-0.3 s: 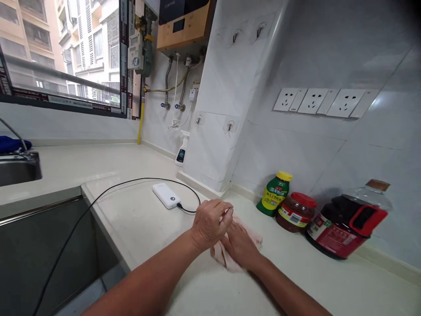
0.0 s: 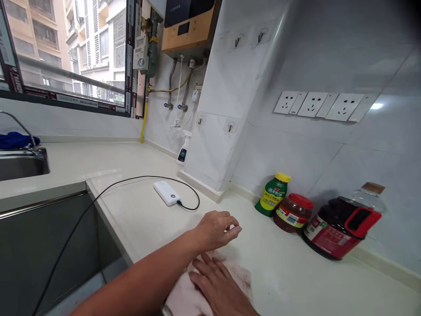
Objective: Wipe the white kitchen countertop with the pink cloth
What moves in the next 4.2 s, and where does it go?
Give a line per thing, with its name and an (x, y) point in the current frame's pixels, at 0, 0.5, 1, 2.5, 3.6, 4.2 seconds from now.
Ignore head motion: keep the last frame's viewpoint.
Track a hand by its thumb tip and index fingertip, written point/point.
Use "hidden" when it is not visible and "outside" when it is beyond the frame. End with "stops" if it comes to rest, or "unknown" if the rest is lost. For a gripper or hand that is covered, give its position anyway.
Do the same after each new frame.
pink cloth: (207, 288) (279, 260) hidden outside hidden hidden
left hand: (238, 228)/(237, 230) (233, 231)/(232, 232) (231, 232)/(232, 231) (244, 248)/(239, 244) (241, 243)/(234, 239) (249, 253)/(241, 246)
right hand: outside/(187, 280) (266, 255)/(265, 243) unknown

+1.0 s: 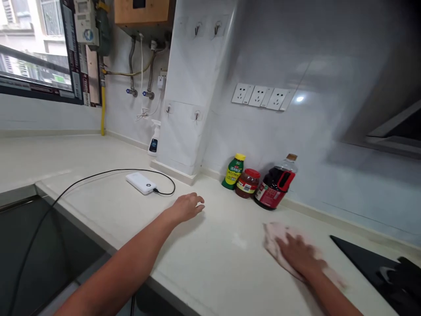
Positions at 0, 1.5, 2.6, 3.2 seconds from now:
pink cloth: hidden (257, 295) outside outside
left hand: (202, 206)/(203, 205) (213, 215)/(209, 214) (211, 213)/(206, 212) (217, 218)/(211, 215)

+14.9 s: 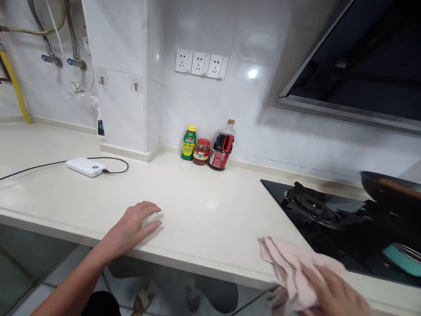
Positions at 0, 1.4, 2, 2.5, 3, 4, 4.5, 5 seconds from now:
pink cloth: hidden (296, 267) (263, 209) (223, 188) (178, 179) hidden hidden (230, 190)
left hand: (159, 223)/(161, 213) (156, 222)/(156, 212) (156, 226)/(160, 212) (154, 223)/(159, 212) (150, 223)/(153, 215) (148, 213)/(149, 207) (152, 220)/(154, 211) (153, 219)/(155, 209)

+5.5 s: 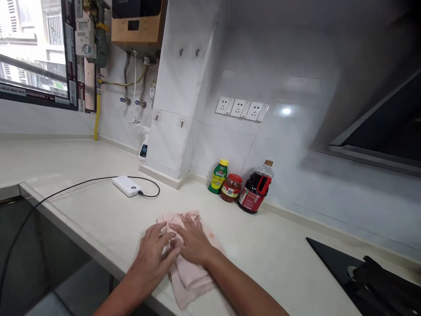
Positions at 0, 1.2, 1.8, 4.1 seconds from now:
pink cloth: (188, 256) outside (225, 221) outside
left hand: (174, 249)/(176, 237) (181, 262)/(183, 250) (181, 261)/(181, 244) (178, 245)/(181, 238)
right hand: (172, 244)/(171, 226) outside/(308, 303) (215, 208)/(224, 205) outside

